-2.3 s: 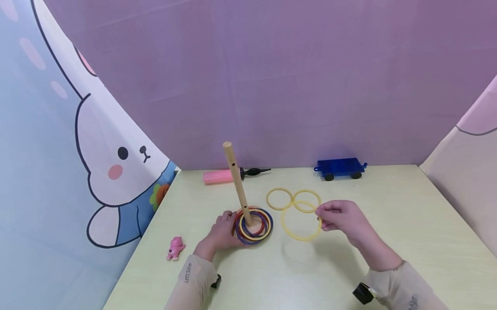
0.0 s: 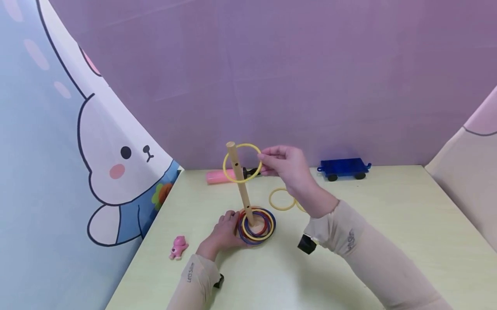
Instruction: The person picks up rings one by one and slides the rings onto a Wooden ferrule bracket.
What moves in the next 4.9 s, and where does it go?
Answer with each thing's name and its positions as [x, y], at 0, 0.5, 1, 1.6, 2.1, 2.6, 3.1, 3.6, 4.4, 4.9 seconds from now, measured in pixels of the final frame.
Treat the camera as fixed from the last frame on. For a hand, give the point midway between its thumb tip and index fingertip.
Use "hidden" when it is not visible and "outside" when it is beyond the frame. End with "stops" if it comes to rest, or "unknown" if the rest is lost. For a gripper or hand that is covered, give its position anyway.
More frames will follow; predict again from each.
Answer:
yellow plastic ring: [242, 163] [254, 197] [259, 221] stops
yellow plastic ring: [309, 201] [309, 201] [309, 201] [309, 201] [310, 201] [313, 216] [314, 226] [312, 235] [296, 223] [272, 205]
right hand: [258, 155] [266, 190] [284, 204] [319, 204] [322, 208] [327, 216] [328, 225] [325, 233] [311, 216] [287, 196]

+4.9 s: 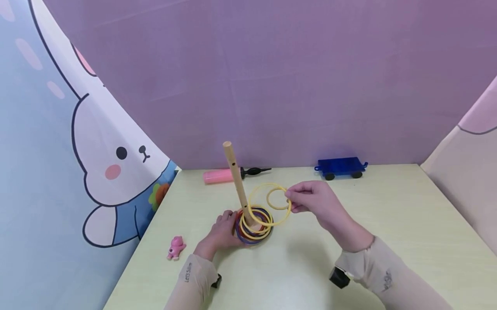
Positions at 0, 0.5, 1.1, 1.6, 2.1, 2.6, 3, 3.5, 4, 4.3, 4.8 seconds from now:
yellow plastic ring: [269, 204] [246, 172] [239, 158] [248, 193] [250, 224] stops
yellow plastic ring: [280, 198] [280, 198] [280, 198] [280, 198] [280, 198] [280, 199] [281, 201] [293, 213] [304, 224] stops
right hand: [285, 195] [264, 163] [256, 151] [261, 186] [278, 203] [290, 202] [294, 206] [307, 213] [316, 221] [322, 224] [320, 219]

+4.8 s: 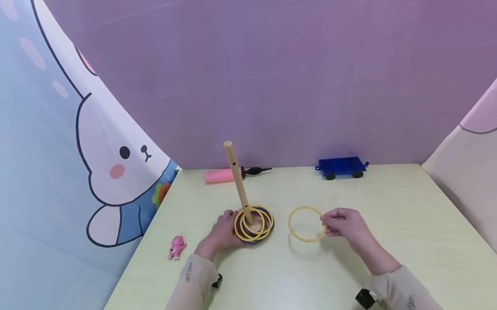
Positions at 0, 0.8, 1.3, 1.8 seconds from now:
yellow plastic ring: [307, 224] [286, 204] [260, 181] [235, 153]
right hand: [321, 219] [300, 197] [278, 173] [256, 144]

